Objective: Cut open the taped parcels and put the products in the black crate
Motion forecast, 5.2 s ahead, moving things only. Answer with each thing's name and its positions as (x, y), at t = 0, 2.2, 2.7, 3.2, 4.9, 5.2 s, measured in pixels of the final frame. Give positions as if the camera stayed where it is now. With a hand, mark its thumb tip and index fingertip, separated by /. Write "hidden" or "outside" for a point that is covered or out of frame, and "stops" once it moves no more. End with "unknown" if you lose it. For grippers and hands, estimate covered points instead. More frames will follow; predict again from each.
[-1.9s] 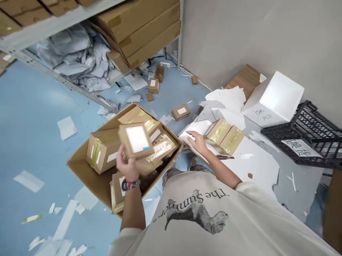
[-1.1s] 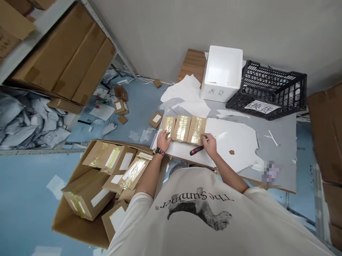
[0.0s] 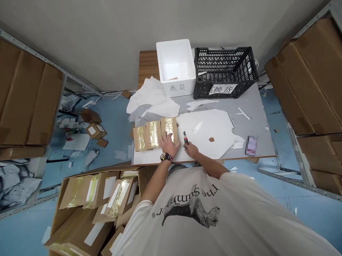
small taped cardboard parcel: (169, 130) (205, 141) (208, 137) (207, 138) (208, 141) (209, 137)
red and black utility knife: (186, 140) (231, 131) (231, 131) (231, 131) (234, 129) (228, 122)
right hand: (185, 149)/(184, 147) (217, 140)/(215, 136) (218, 140)/(216, 139) (217, 137)/(215, 132) (228, 125)/(230, 125) (226, 128)/(224, 123)

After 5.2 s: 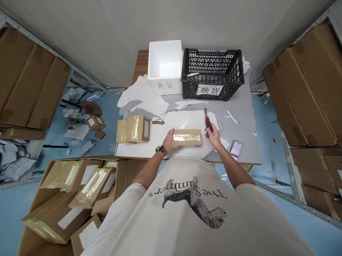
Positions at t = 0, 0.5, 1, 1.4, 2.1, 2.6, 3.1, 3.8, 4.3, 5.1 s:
red and black utility knife: (208, 124) (185, 138) (184, 137) (203, 138) (211, 139) (219, 138) (197, 138) (204, 136) (208, 135) (199, 132)
left hand: (181, 146)/(175, 130) (180, 149)/(176, 130) (180, 148)/(176, 130) (180, 148)/(176, 131) (180, 148)/(176, 131) (178, 145)/(174, 129) (177, 144)/(176, 127) (176, 144)/(176, 127) (176, 144)/(175, 127) (187, 142)/(191, 138)
right hand: (206, 129)/(206, 125) (191, 139)/(186, 136) (191, 137)/(187, 136) (213, 138)/(206, 137) (223, 140)/(215, 139) (227, 143)/(224, 139) (203, 141)/(201, 138) (214, 139)/(210, 137) (219, 138)/(215, 137) (192, 138)/(198, 132)

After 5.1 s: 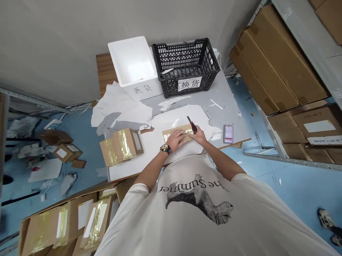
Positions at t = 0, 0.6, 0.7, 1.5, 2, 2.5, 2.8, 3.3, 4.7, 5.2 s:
red and black utility knife: (193, 127) (202, 136) (204, 137) (198, 136) (203, 134) (195, 126) (190, 121) (189, 120) (197, 131) (207, 129)
left hand: (185, 141)/(187, 135) (184, 132)/(183, 125) (184, 131)/(183, 125) (184, 131)/(184, 125) (184, 132)/(184, 125) (185, 141)/(187, 133) (186, 141)/(186, 132) (190, 139)/(187, 132) (185, 138)/(184, 133) (183, 137)/(183, 129)

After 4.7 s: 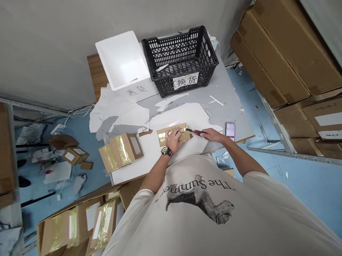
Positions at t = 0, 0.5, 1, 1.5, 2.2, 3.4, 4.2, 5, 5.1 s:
small taped cardboard parcel: (173, 135) (174, 134) (174, 134) (183, 133) stops
red and black utility knife: (197, 132) (207, 130) (151, 143) (163, 141) (161, 147) (163, 146) (158, 152) (165, 148) (165, 149)
left hand: (184, 140)/(183, 134) (183, 139)/(181, 130) (155, 140)/(154, 138) (164, 138)/(167, 140) (162, 149)/(164, 146) (165, 148)/(166, 150) (159, 154)/(161, 148) (166, 151)/(165, 144) (166, 151)/(165, 144)
right hand: (199, 136)/(203, 138) (206, 131)/(205, 133) (179, 140)/(176, 136) (175, 143)/(176, 134) (176, 145)/(174, 138) (177, 144)/(177, 139) (178, 137)/(173, 128) (175, 136)/(172, 130) (174, 136)/(172, 130)

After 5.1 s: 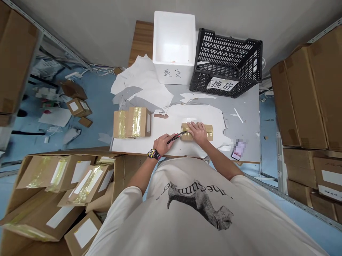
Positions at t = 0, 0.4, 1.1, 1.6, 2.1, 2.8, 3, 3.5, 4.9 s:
red and black utility knife: (174, 138) (170, 132) (166, 129) (162, 133) (162, 133) (162, 133) (163, 133) (163, 127) (193, 131)
left hand: (174, 140)/(176, 133) (170, 135)/(171, 129) (168, 134)/(168, 127) (184, 129)/(184, 128) (183, 132)/(180, 128) (179, 140)/(180, 130) (169, 139)/(172, 130) (169, 125)/(168, 129) (185, 137)/(184, 123)
right hand: (188, 130)/(187, 124) (189, 128)/(188, 124) (205, 128)/(205, 123) (208, 129)/(207, 127) (205, 135)/(205, 132) unknown

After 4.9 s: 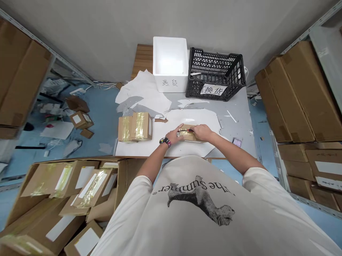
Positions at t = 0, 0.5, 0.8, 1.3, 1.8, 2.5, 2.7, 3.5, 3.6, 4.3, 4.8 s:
red and black utility knife: (191, 131) (211, 134) (216, 134) (220, 136) (224, 134) (218, 139) (218, 139) (213, 141) (213, 142) (213, 139) (213, 137)
left hand: (184, 138)/(183, 125) (183, 138)/(180, 126) (183, 138)/(179, 125) (182, 137)/(179, 124) (183, 136)/(181, 123) (195, 132)/(194, 125) (194, 135)/(196, 126) (195, 131)/(196, 124) stops
right hand: (195, 133)/(193, 132) (215, 137)/(210, 137) (221, 139)/(216, 137) (223, 139)/(216, 136) (223, 139)/(221, 132) (218, 141)/(214, 136) (218, 142)/(214, 137) (213, 145)/(210, 139) (213, 144)/(210, 138) (213, 142)/(211, 136) (214, 141)/(212, 134)

